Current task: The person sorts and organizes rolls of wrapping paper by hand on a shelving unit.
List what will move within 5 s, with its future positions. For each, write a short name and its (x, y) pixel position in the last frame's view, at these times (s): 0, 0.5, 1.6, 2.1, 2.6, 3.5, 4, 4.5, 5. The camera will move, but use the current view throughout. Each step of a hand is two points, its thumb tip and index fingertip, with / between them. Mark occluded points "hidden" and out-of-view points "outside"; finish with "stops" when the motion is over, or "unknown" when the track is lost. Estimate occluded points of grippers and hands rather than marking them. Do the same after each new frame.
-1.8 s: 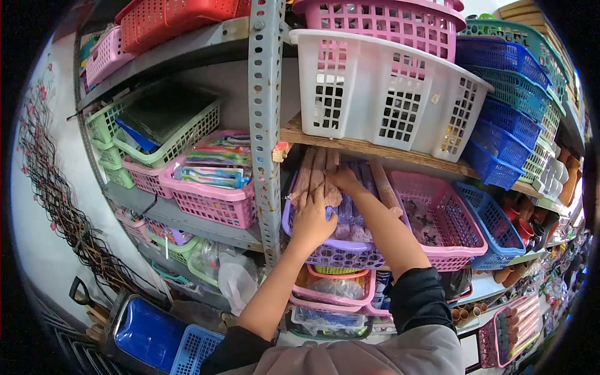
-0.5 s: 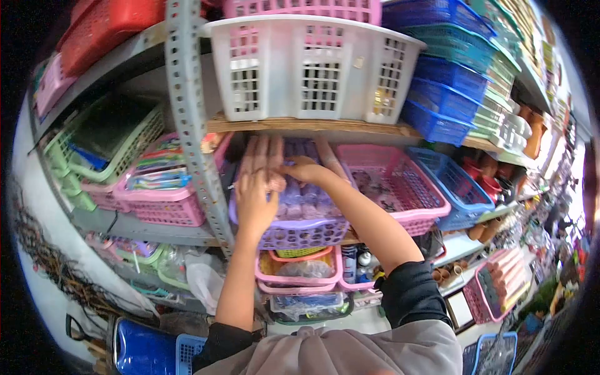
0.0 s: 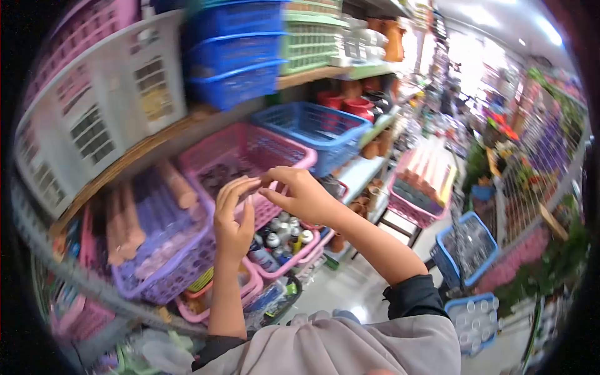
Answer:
gray fluffy duster: (457, 251) (457, 251) (457, 251) (457, 251) (457, 251) (450, 243) (471, 241) (465, 237) (444, 247)
peach wrapping paper roll: hidden (421, 165) (421, 165) (422, 162) (435, 158) (451, 198) (446, 205) (451, 220) (457, 213)
left hand: (249, 198)/(255, 184) (409, 196)/(415, 192) (415, 165)/(416, 160) (412, 165)/(415, 161) (419, 158)/(419, 154) (448, 194)/(452, 204) (444, 198)/(450, 211) (450, 212)/(455, 225) (455, 207)/(456, 219)
right hand: (266, 194)/(265, 186) (417, 198)/(415, 199) (431, 170)/(431, 172) (415, 165)/(424, 163) (435, 161)/(441, 162) (456, 253)/(463, 256) (468, 249)/(472, 251) (467, 258)/(474, 257) (465, 261)/(470, 255)

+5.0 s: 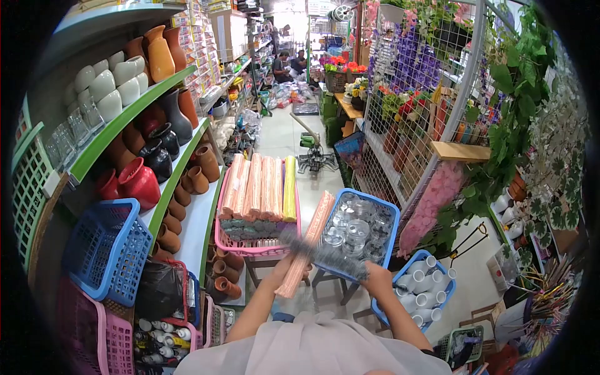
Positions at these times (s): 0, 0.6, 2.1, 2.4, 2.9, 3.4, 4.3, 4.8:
gray fluffy duster: (326, 257) (331, 255) (338, 241) (343, 239) (319, 286) (344, 244) (336, 245) (336, 247)
peach wrapping paper roll: (306, 244) (309, 247) (303, 248) (300, 248) (299, 241) (308, 247) (289, 253) (240, 253)
left hand: (295, 244)/(307, 253) (299, 250)/(312, 259) (291, 247)/(306, 256) (291, 245)/(306, 256) (289, 250)/(301, 254) (297, 249)/(304, 246) (281, 257)/(284, 249) (245, 267)/(245, 254)
right hand: (355, 281)/(359, 269) (360, 278)/(365, 274) (358, 278)/(362, 273) (358, 275)/(364, 275) (355, 286)/(359, 280) (363, 283)/(367, 278) (351, 258)/(357, 246) (263, 285)/(256, 273)

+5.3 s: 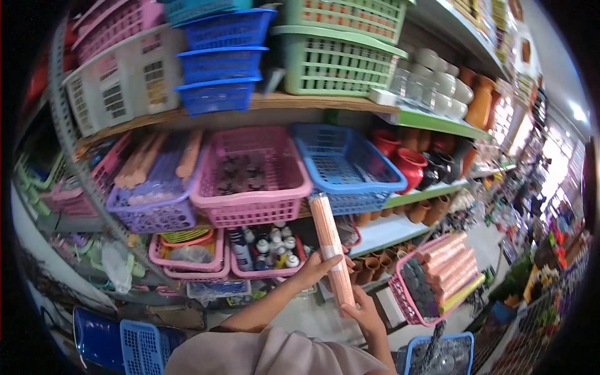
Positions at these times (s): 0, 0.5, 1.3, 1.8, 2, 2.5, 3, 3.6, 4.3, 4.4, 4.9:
peach wrapping paper roll: (332, 253) (218, 213) (159, 158) (154, 160) (151, 160) (139, 161) hidden hidden hidden hidden hidden
left hand: (341, 256)/(345, 252) (196, 221)/(212, 223) (137, 185)/(133, 171) (135, 187)/(132, 171) (134, 187)/(131, 171) (123, 179)/(123, 169) (247, 236)/(254, 236) (407, 286)/(411, 286) (437, 257)/(441, 251) (439, 251)/(443, 243) (438, 259)/(440, 243)
right hand: (339, 305)/(345, 290) (238, 263)/(249, 260) (153, 166)/(169, 159) (149, 165)/(167, 166) (148, 158)/(164, 159) (139, 171)/(146, 163) (258, 243)/(265, 236) (412, 302)/(415, 302) (447, 287)/(450, 286) (451, 278)/(456, 276) (445, 266)/(456, 261)

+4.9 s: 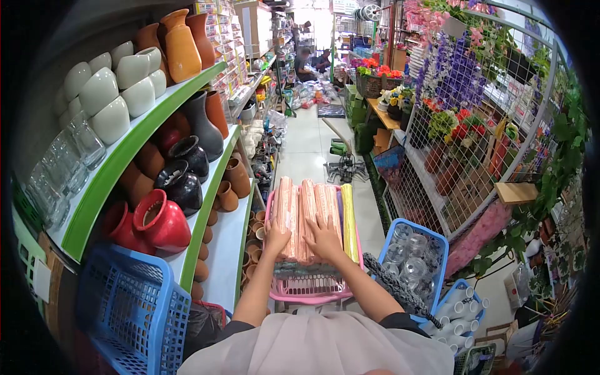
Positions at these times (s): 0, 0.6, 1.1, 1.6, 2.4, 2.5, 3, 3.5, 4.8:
gray fluffy duster: (396, 285) (396, 285) (391, 281) (420, 263) (381, 303) (410, 268) (373, 327) (407, 276) (405, 277)
peach wrapping paper roll: (284, 214) (310, 213) (366, 259) (379, 289) (380, 296) (376, 304) (391, 302) (378, 301) (369, 309)
left hand: (289, 232)/(273, 216) (300, 227)/(315, 230) (356, 270)/(374, 263) (369, 295)/(381, 305) (364, 303)/(377, 310) (365, 304)/(377, 312) (374, 311)/(383, 314) (363, 309)/(373, 314) (361, 315)/(371, 315)
right hand: (305, 237)/(308, 218) (372, 257)/(378, 248) (410, 311)/(421, 300) (428, 310)/(434, 306) (420, 330)/(429, 319) (426, 320)/(435, 312) (422, 335)/(431, 326) (428, 325)/(435, 317) (423, 324)/(428, 316)

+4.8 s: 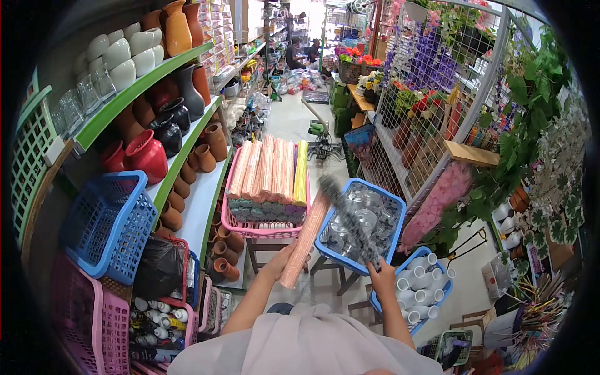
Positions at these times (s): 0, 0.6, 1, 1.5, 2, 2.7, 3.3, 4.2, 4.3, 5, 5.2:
gray fluffy duster: (352, 222) (331, 241) (339, 230) (315, 269) (347, 226) (355, 213) (341, 230) (348, 229) stops
peach wrapping paper roll: (306, 236) (307, 232) (299, 229) (304, 227) (306, 233) (305, 235) (284, 237) (187, 249) (175, 255) hidden hidden
left hand: (298, 240)/(310, 247) (294, 240)/(306, 244) (287, 233)/(302, 245) (290, 233)/(304, 236) (307, 256)/(300, 228) (303, 258)/(298, 229) (284, 261)/(276, 230) (201, 296)/(179, 278) (194, 304)/(170, 287) unknown
right hand: (367, 267)/(374, 261) (361, 275)/(368, 265) (362, 273)/(367, 264) (360, 281)/(365, 271) (364, 271)/(372, 264) (366, 252)/(374, 253) (343, 245)/(353, 237) (191, 278)/(184, 262) (183, 286)/(174, 269) unknown

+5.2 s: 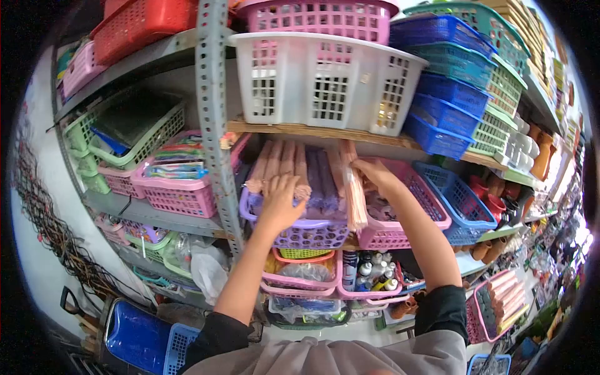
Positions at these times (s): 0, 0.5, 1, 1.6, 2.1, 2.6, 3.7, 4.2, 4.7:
peach wrapping paper roll: (352, 185) (312, 171) (312, 171) (312, 171) (312, 171) hidden hidden hidden hidden
left hand: (304, 200)/(296, 176) (299, 198)/(291, 178) (300, 201)/(295, 184) (302, 200)/(295, 183) (362, 198)/(365, 186) (478, 285)/(485, 282) (510, 294)/(507, 290) (510, 294)/(505, 292) (517, 298)/(517, 299)
right hand: (351, 162)/(350, 168) (308, 158)/(312, 153) (309, 159)/(314, 156) (312, 176)/(320, 171) (402, 214)/(403, 210) (487, 297)/(488, 298) (512, 306)/(514, 305) (508, 305)/(513, 303) (508, 308)/(513, 309)

